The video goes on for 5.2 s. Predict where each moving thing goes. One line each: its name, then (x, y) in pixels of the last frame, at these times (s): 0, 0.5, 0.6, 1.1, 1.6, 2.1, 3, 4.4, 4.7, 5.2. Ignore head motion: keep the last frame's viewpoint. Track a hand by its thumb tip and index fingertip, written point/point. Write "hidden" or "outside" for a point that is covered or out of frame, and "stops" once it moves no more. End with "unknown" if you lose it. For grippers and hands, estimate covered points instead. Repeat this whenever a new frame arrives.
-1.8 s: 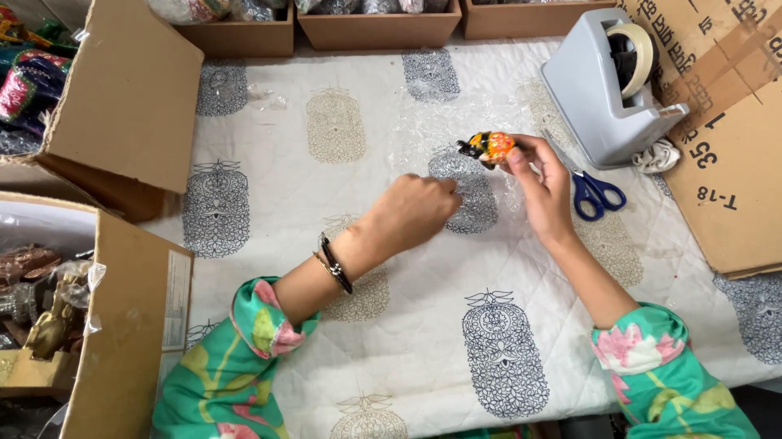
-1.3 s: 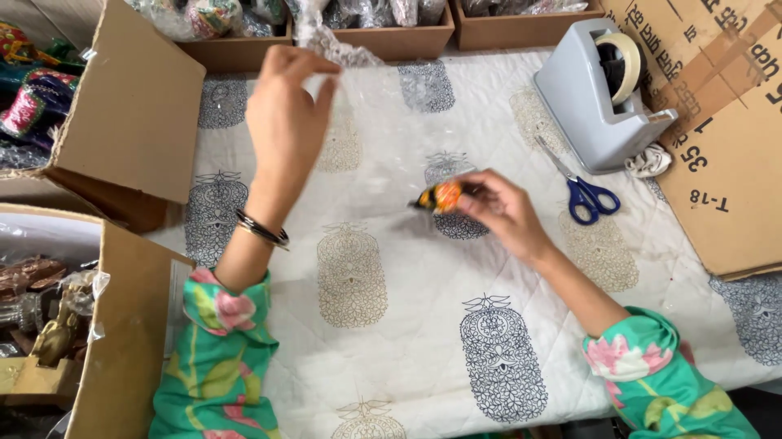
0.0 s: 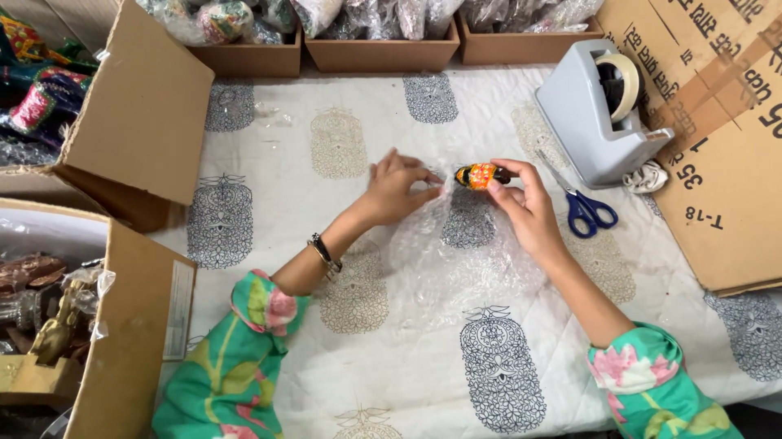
small orange and black figurine: (479, 177) (488, 171) (494, 166) (476, 195) (476, 209) (461, 199) (454, 186) (464, 202) (461, 206) (456, 218)
clear bubble wrap sheet: (462, 238) (404, 197) (404, 197) (447, 171) (455, 178) (451, 167) (430, 161) (450, 174) (440, 172) (440, 181)
left hand: (434, 192)/(434, 176) (362, 125)/(343, 101) (396, 160)/(367, 142) (450, 237)/(429, 157) (480, 267)/(462, 203) (446, 256)/(441, 247) (443, 233)/(437, 227) (453, 235)/(460, 185) (471, 217)/(463, 191) (458, 231)/(467, 192)
right hand: (492, 185)/(494, 164) (501, 180)/(507, 160) (503, 176)/(513, 154) (470, 210)/(473, 179) (469, 230)/(462, 184) (461, 220)/(456, 182) (461, 209)/(457, 163) (485, 205)/(478, 194) (478, 209)/(473, 199) (469, 208)/(471, 200)

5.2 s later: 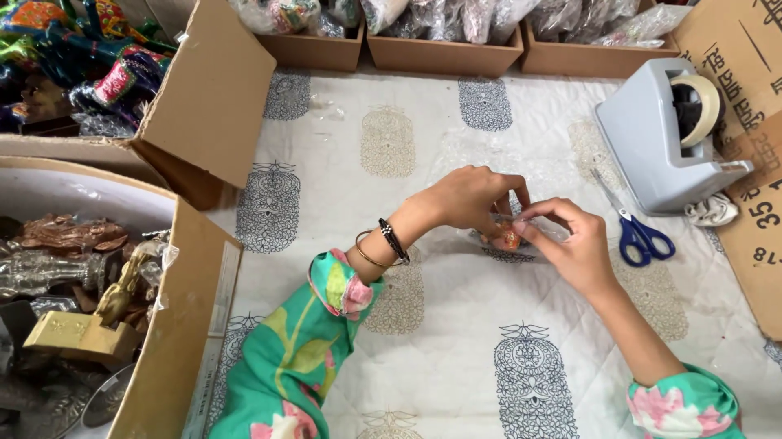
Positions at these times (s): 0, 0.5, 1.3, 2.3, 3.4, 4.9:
small orange and black figurine: (505, 235) (510, 232) (517, 226) (530, 208) (513, 217) (510, 216)
clear bubble wrap sheet: (495, 195) (494, 185) (515, 185) (524, 189) (496, 211) (501, 210)
left hand: (506, 249)/(519, 209) (520, 231)/(518, 243) (506, 226)/(505, 220) (519, 228)/(525, 192) (451, 203)/(450, 193) (449, 186)/(443, 183)
right hand: (521, 227)/(524, 218) (527, 235)/(530, 217) (563, 202)/(572, 186) (531, 226)/(553, 191) (533, 213)/(537, 206) (526, 211)/(532, 207)

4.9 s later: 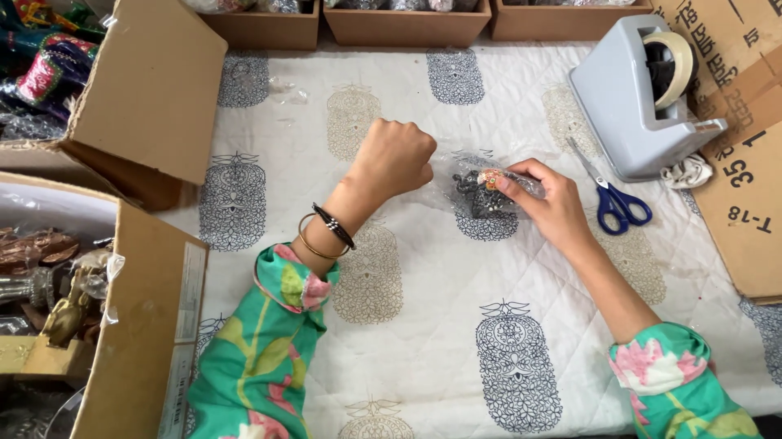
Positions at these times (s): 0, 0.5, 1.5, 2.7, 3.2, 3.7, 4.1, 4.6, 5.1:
clear bubble wrap sheet: (474, 183) (478, 181) (463, 172) (463, 177) (461, 171) (465, 169) (459, 168) stops
left hand: (420, 162)/(414, 159) (431, 155)/(426, 162) (423, 136)/(413, 139) (442, 142)/(420, 141) (427, 146)/(417, 155) (419, 138)/(413, 150) (353, 106)/(357, 109) (232, 75)/(230, 77) (262, 106)/(254, 102)

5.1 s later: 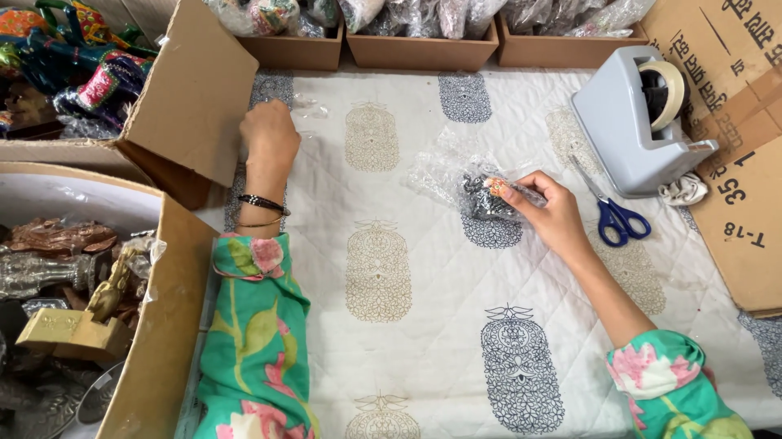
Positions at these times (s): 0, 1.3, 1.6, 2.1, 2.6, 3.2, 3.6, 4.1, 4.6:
small orange and black figurine: (490, 195) (489, 196) (489, 195) (487, 196) (487, 196) (487, 197) (493, 203) (484, 220) (481, 217)
clear bubble wrap sheet: (464, 180) (464, 181) (462, 182) (462, 182) (462, 182) (462, 182) (479, 191) (467, 217) (456, 212)
left hand: (285, 123)/(278, 118) (277, 123)/(268, 106) (283, 108)/(282, 89) (313, 106)/(282, 117) (262, 104)/(261, 72) (349, 112)/(347, 101) (484, 200)/(486, 185) (459, 219)/(445, 205) (438, 178)/(430, 167)
right hand: (504, 194)/(512, 194) (504, 195)/(511, 195) (504, 194)/(510, 194) (503, 195)/(510, 195) (503, 196)/(511, 195) (503, 197)/(511, 196) (503, 199)/(508, 195) (493, 216)/(502, 208) (494, 213)/(503, 208)

